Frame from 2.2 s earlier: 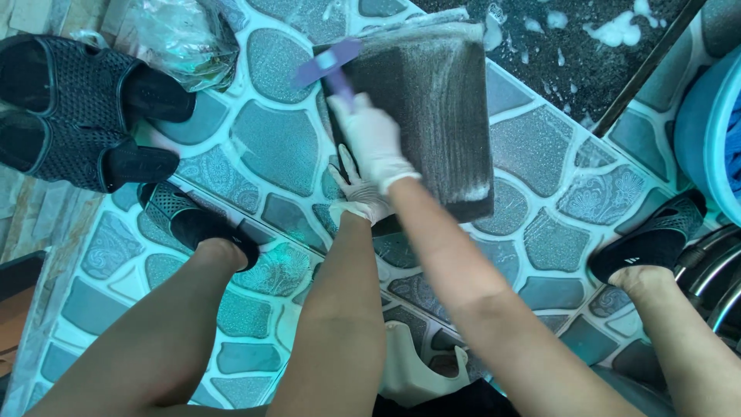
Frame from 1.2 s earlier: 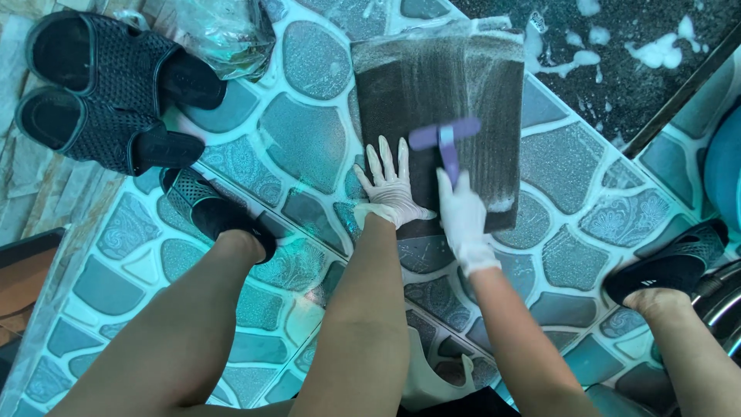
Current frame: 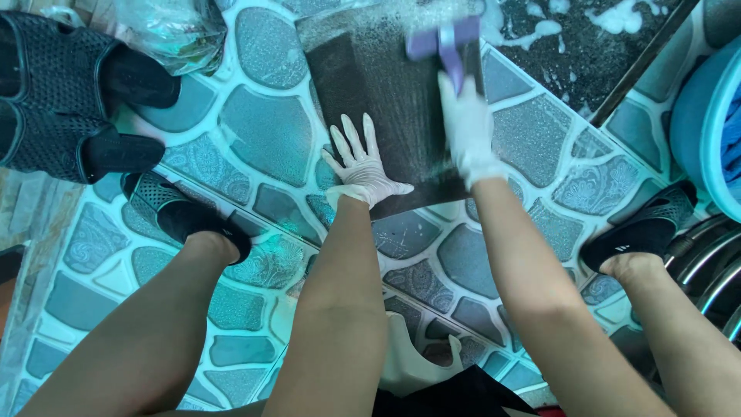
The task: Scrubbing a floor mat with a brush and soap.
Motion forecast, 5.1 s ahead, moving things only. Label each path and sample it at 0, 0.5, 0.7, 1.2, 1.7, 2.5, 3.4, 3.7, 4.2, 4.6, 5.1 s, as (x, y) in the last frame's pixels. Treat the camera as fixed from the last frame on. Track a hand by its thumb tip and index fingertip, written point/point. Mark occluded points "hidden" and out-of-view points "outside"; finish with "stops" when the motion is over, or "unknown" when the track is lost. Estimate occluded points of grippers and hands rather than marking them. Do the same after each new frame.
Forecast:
purple scrub brush: (447, 44) (470, 68) (469, 3) (481, 136) (325, 32) (475, 134) (508, 210) (485, 215) (499, 159) (374, 139) (400, 165)
dark rectangular floor mat: (396, 104) (393, 100) (394, 97) (393, 99) (400, 97) (392, 98) (428, 120) (436, 132) (432, 125) (426, 120) (447, 120)
left hand: (414, 188)/(362, 115) (414, 186)/(361, 114) (413, 185)/(360, 112) (415, 185)/(359, 112) (413, 184)/(364, 118) (419, 175)/(355, 105) (426, 199)/(418, 202) (405, 188)/(378, 151) (399, 199)/(342, 129) (381, 185)/(341, 140) (349, 211)/(342, 175)
right hand: (444, 83)/(459, 93) (470, 100)/(481, 110) (469, 36)/(470, 56) (481, 164)/(494, 166) (347, 61)/(364, 56) (469, 167)/(481, 173) (499, 236)/(483, 240) (476, 244)/(471, 249) (497, 183)/(502, 187) (382, 176)/(393, 170) (390, 200)/(395, 197)

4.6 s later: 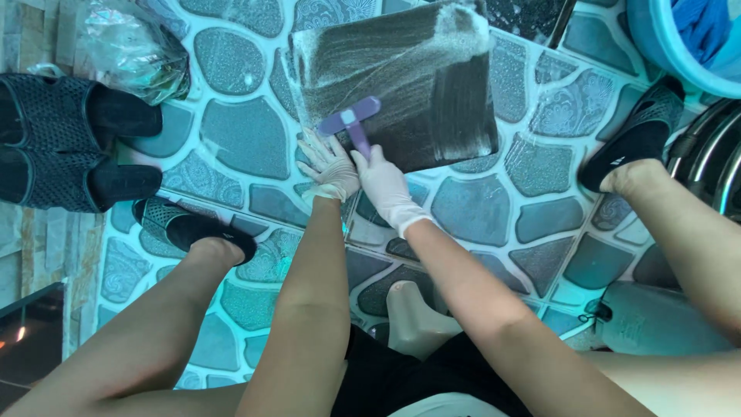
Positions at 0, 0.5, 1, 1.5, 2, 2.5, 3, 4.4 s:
purple scrub brush: (352, 120) (379, 134) (396, 161) (394, 166) (394, 173) (388, 174) (405, 171) (482, 138)
dark rectangular floor mat: (394, 90) (410, 83) (406, 90) (402, 93) stops
left hand: (373, 163)/(322, 129) (350, 193)/(334, 161) (342, 201)/(336, 172) (341, 202)/(333, 176) (341, 209)/(333, 179) (342, 208)/(332, 179) (342, 209)/(333, 180) (349, 208)/(334, 181)
right hand: (368, 150)/(378, 145) (378, 167)/(387, 168) (403, 186)/(399, 184) (394, 201)/(393, 196) (402, 195)/(400, 199) (388, 201)/(390, 205) (404, 195)/(398, 202) (464, 163)/(460, 171)

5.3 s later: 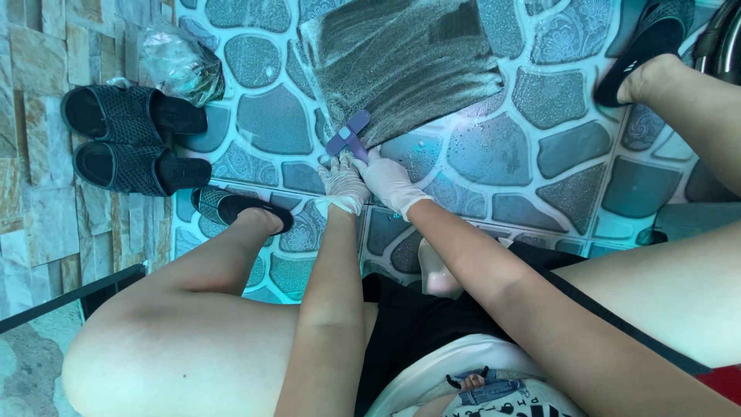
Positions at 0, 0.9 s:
purple scrub brush: (350, 136) (481, 54)
left hand: (371, 177)/(348, 152) (383, 153)/(351, 128)
right hand: (371, 146)/(383, 145) (464, 80)/(473, 90)

